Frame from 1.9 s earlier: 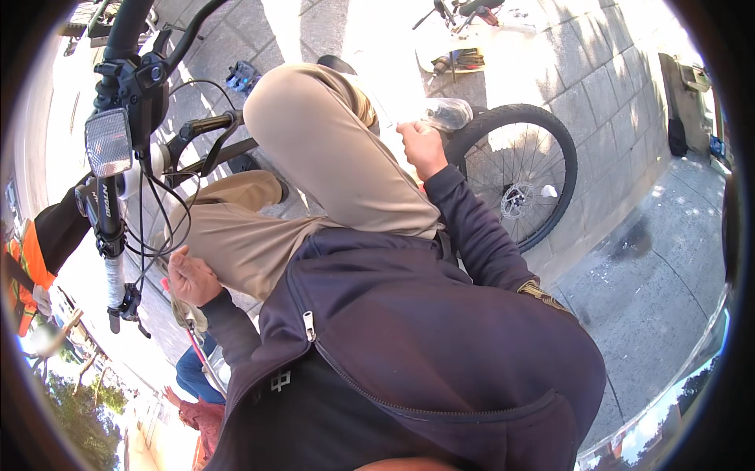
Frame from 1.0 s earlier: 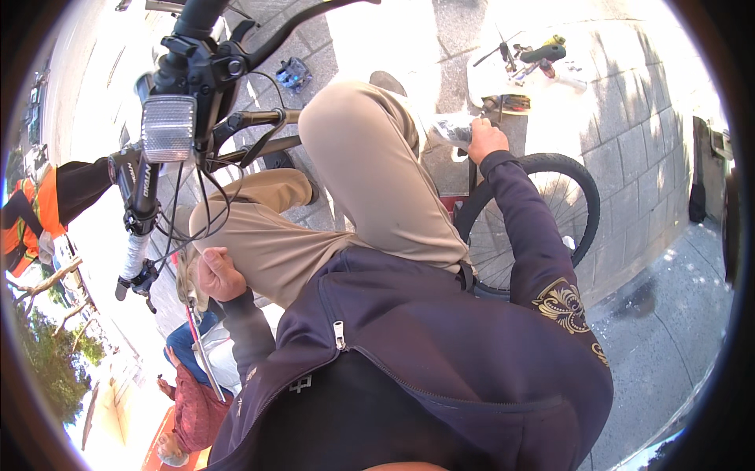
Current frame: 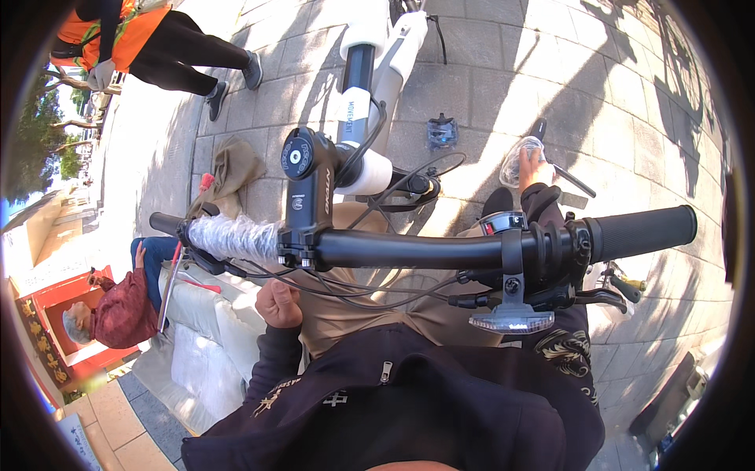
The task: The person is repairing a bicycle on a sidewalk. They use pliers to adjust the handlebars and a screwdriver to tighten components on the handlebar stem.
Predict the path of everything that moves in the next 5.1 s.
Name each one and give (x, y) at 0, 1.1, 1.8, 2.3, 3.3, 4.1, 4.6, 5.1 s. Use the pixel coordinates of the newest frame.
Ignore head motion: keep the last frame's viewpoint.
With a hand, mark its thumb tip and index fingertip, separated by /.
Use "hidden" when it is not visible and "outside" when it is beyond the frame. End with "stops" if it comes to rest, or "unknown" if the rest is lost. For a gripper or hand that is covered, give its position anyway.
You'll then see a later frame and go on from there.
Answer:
blue electric screwdriver: hidden hidden (573, 262) (557, 267) (537, 312) (540, 318) stops
left hand: (275, 281)/(295, 289) (290, 285)/(303, 283) (273, 250)/(286, 261) (283, 245)/(292, 252) (292, 265)/(296, 265) (277, 263)/(282, 267) (282, 265)/(283, 271) (283, 264)/(283, 270)
right hand: (527, 166)/(528, 150) (493, 298)/(498, 297) (532, 292)/(526, 293) (564, 255)/(555, 256) (501, 290)/(489, 293) (571, 257)/(574, 254) (560, 266)/(560, 264) (562, 258)/(566, 255)

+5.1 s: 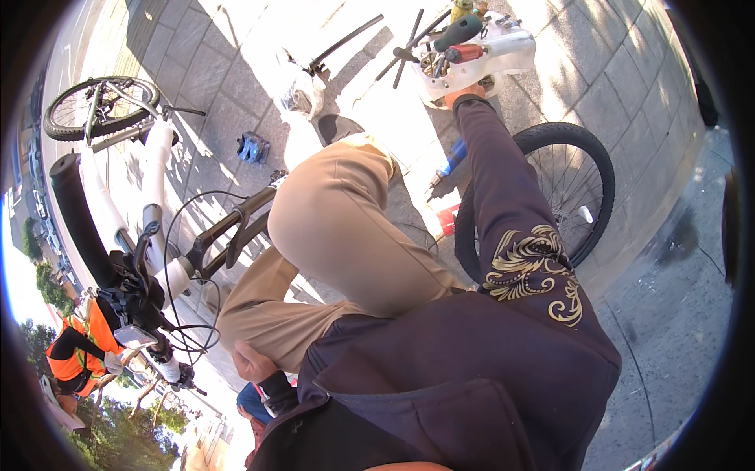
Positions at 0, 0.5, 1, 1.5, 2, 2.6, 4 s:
green-handled pliers: hidden hidden hidden (466, 130) (473, 177) (315, 216) (221, 197)
white bicycle with black fork: (173, 274) (173, 274) (173, 274) (173, 274) (173, 274) (148, 255) (129, 229)
left hand: (237, 343)/(248, 344) (235, 342)/(247, 343) (241, 344)/(251, 343) (245, 342)/(254, 339) (253, 328)/(258, 320) (228, 248)/(209, 239) (220, 225)/(222, 223)
right hand: (450, 83)/(454, 76) (444, 71)/(449, 71) (455, 66)/(451, 73) (466, 118)/(466, 126) (475, 232)/(458, 209) (332, 246)/(320, 237) (216, 203)/(213, 195)

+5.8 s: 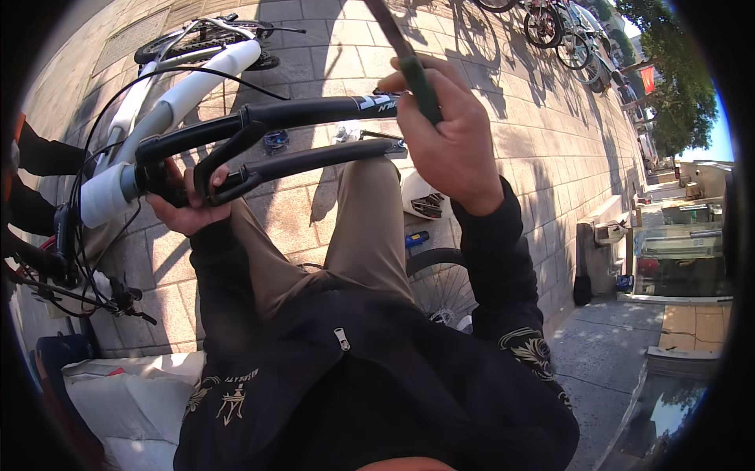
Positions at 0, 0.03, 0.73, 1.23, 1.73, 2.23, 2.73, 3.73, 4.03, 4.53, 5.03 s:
green-handled pliers: (406, 59) (450, 70) (457, 140) (449, 137) (452, 138) (442, 145) (450, 133) (426, 172) (422, 167) stops
white bicycle with black fork: (112, 192) (113, 191) (116, 185) (118, 180) (127, 169) (130, 168) (130, 160) (132, 171) (127, 173) stops
left hand: (147, 206)/(171, 150) (147, 205)/(170, 148) (145, 206)/(173, 154) (149, 209)/(174, 154) (146, 209)/(178, 160) (143, 214)/(176, 161) (147, 211)/(178, 158) (146, 216)/(169, 162) (147, 212)/(173, 158) (149, 209)/(166, 168) (147, 223)/(161, 167)
right hand: (374, 101)/(361, 83) (427, 111)/(413, 91) (465, 164)/(461, 151) (462, 175)/(466, 160) (465, 158)/(462, 147) (458, 183)/(461, 173) (467, 154)/(460, 141) (432, 200)/(433, 182) (427, 200)/(430, 183) (423, 200)/(429, 187) (425, 192)/(425, 179)

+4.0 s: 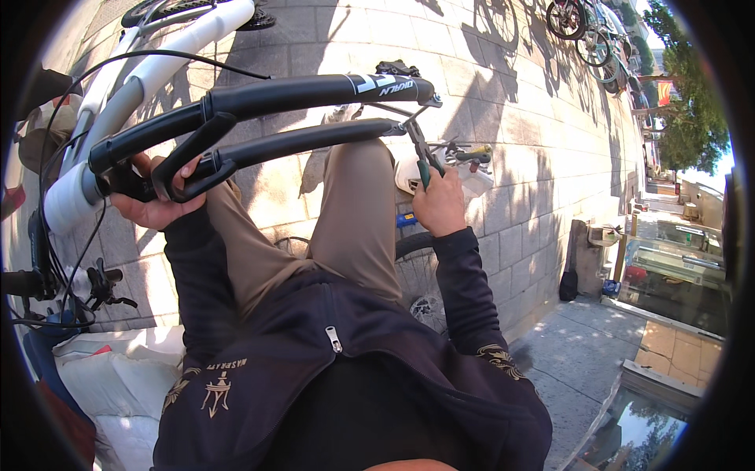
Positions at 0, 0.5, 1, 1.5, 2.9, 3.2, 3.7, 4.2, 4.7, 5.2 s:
white bicycle with black fork: (74, 198) (74, 196) (75, 197) (74, 199) (76, 194) (76, 197) (76, 196) (85, 190) stops
left hand: (115, 209)/(138, 147) (118, 205)/(132, 158) (117, 218)/(128, 155) (109, 222)/(129, 157) (115, 211)/(137, 144) (120, 215)/(133, 156) (119, 203)/(134, 154) (125, 201)/(144, 148) (128, 198)/(145, 146) (125, 194)/(129, 148)
right hand: (423, 187)/(429, 168) (420, 188)/(428, 174) (422, 178)/(424, 164) (426, 190)/(427, 180) (396, 119)/(408, 133) (398, 119)/(407, 126) (401, 124)/(408, 124) (435, 93)/(443, 106) (430, 93)/(438, 100) (435, 81)/(431, 97)

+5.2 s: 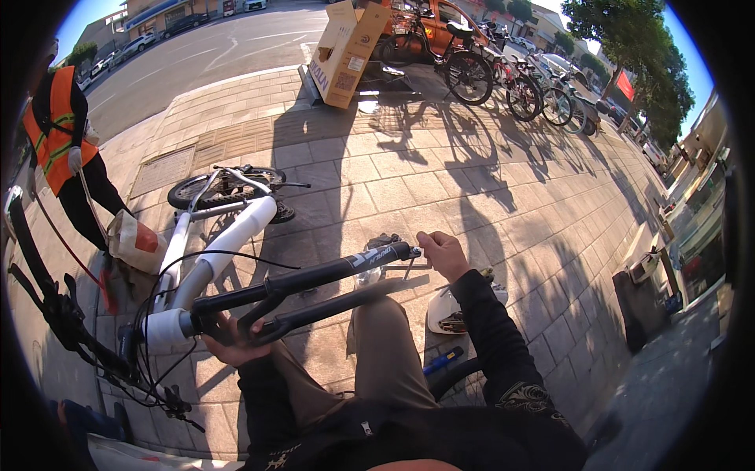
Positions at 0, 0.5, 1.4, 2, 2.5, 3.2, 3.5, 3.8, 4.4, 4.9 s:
green-handled pliers: hidden (409, 361) (405, 354) (445, 332) (456, 270) (444, 274) (454, 261) (449, 279) (441, 325) hidden
thin metal fork spacer rod with nuts: (410, 266) (409, 274) (392, 289) (413, 269) (417, 271) (410, 271) (411, 273) (412, 276) (409, 279) (426, 270)
left hand: (202, 339)/(207, 307) (198, 351)/(212, 320) (184, 357)/(206, 342) (204, 344)/(220, 310) (195, 345)/(216, 306) (205, 351)/(233, 342) (209, 345)/(230, 325) (207, 347)/(228, 329) (209, 347)/(222, 318) (212, 342)/(226, 314)
right hand: (420, 238)/(424, 250) (405, 340)/(409, 347) (399, 371)/(406, 374) (443, 341)/(435, 340) (470, 298)/(465, 277) (461, 312)/(461, 291) (472, 274)/(463, 261) (461, 313)/(463, 296) (434, 339)/(438, 340) (436, 263)/(435, 262)

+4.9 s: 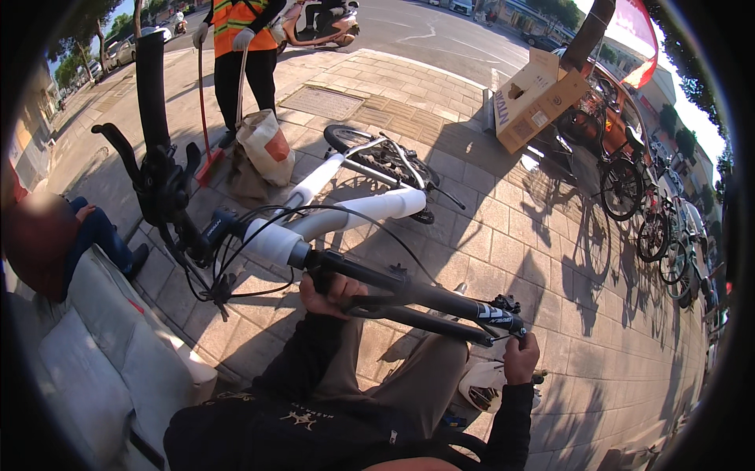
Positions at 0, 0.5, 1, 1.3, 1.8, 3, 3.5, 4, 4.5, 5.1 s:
left hand: (298, 277)/(333, 265) (298, 282)/(333, 267) (298, 281)/(331, 267) (299, 280)/(330, 266) (298, 279)/(333, 266) (295, 281)/(328, 267) (297, 278)/(332, 264) (304, 269)/(317, 272) (280, 273)/(306, 267) (286, 276)/(312, 274)
right hand: (515, 338)/(514, 336) (524, 321)/(525, 333) (522, 325)/(526, 336) (523, 328)/(526, 337) (523, 328)/(526, 334) (513, 336)/(518, 333) (509, 331)/(514, 327) (497, 318)/(501, 312) (500, 315)/(505, 306) (502, 328)/(504, 318)

